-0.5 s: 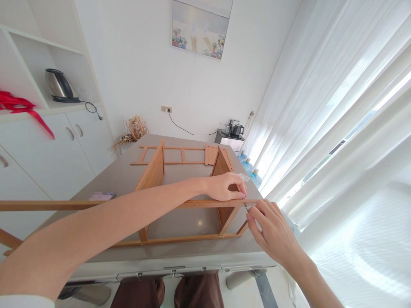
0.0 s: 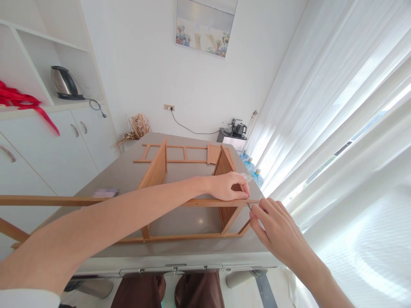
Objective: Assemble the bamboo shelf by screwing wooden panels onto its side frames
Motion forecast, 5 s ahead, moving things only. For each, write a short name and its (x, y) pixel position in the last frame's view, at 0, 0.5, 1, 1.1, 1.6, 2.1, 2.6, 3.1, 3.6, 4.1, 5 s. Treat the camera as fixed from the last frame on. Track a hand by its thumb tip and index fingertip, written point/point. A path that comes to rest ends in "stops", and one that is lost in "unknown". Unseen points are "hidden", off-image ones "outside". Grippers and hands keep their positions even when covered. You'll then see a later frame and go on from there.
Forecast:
small metal hex key: (250, 209) (248, 209) (250, 210) (249, 210) (253, 212) (251, 208) (250, 208) (245, 215) (254, 215) (250, 208) (250, 208)
right hand: (256, 214)/(258, 224) (249, 213)/(242, 219) (250, 214)/(239, 216) (249, 215)/(239, 217) (258, 219)/(258, 228) (256, 214)/(256, 223) (252, 215)/(255, 226) (250, 213)/(238, 212) (256, 219)/(254, 228) (256, 213)/(257, 224) (254, 214)/(256, 224)

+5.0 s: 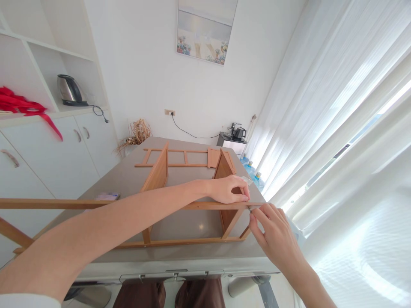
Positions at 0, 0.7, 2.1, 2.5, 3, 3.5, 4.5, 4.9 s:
right hand: (254, 217)/(256, 227) (255, 214)/(258, 225) (255, 217)/(255, 228) (255, 216)/(255, 226) (256, 216)/(256, 224) (249, 216)/(245, 223) (253, 219)/(245, 228) (256, 216)/(256, 227)

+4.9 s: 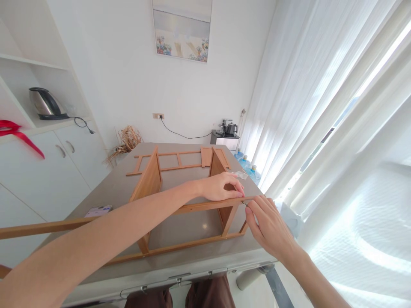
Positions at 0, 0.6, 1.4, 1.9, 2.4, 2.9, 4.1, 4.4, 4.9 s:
right hand: (250, 209)/(251, 221) (249, 208)/(250, 218) (248, 207)/(248, 215) (248, 211)/(244, 210) (252, 214)/(245, 210) (253, 214)/(249, 209) (259, 217)/(243, 209) (255, 214)/(240, 213) (250, 214)/(246, 211)

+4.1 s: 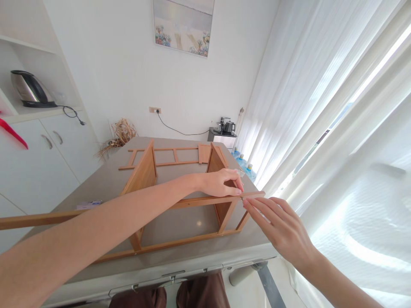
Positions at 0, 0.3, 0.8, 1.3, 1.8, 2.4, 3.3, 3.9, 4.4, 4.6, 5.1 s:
small metal hex key: (243, 199) (242, 198) (244, 202) (245, 205) (242, 207) (240, 206) (265, 211) (273, 211) (276, 205) (273, 208) (277, 203)
right hand: (260, 213)/(244, 205) (256, 210)/(241, 208) (250, 210)/(246, 207) (246, 215)/(241, 210) (239, 214)/(236, 214) (235, 210)/(234, 214) (261, 211)/(257, 209) (269, 210)/(269, 213) (279, 205)/(276, 211) (274, 207)/(274, 212) (277, 202)/(277, 204)

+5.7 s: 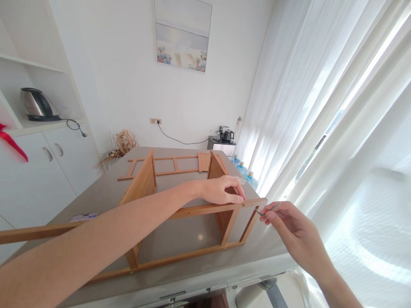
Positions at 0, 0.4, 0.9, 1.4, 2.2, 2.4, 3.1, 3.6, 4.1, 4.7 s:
small metal hex key: (264, 213) (254, 212) (250, 210) (248, 210) (248, 209) (249, 211) (248, 213) (262, 211) (253, 208) (248, 206)
right hand: (268, 213)/(266, 214) (261, 213)/(257, 212) (256, 211)/(253, 212) (253, 207)/(251, 211) (254, 207)/(253, 211) (253, 214)/(252, 214) (255, 217)/(251, 217) (262, 213)/(258, 211) (255, 208)/(252, 210) (250, 206)/(251, 213)

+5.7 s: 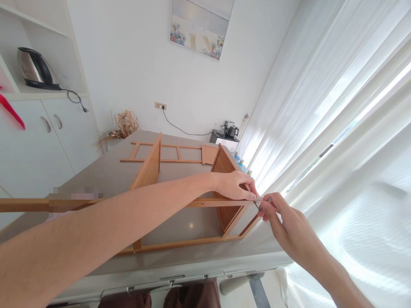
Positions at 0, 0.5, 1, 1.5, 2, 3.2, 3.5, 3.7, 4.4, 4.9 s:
small metal hex key: (259, 206) (257, 206) (261, 207) (260, 208) (260, 207) (261, 210) (263, 209) (269, 216) (260, 210) (260, 204)
right hand: (265, 204)/(263, 211) (261, 204)/(265, 215) (268, 206)/(264, 210) (265, 205)/(262, 211) (268, 202)/(263, 207) (266, 211)/(262, 210) (269, 211)/(264, 212) (276, 215)/(267, 217) (266, 206)/(261, 214) (262, 207)/(263, 220)

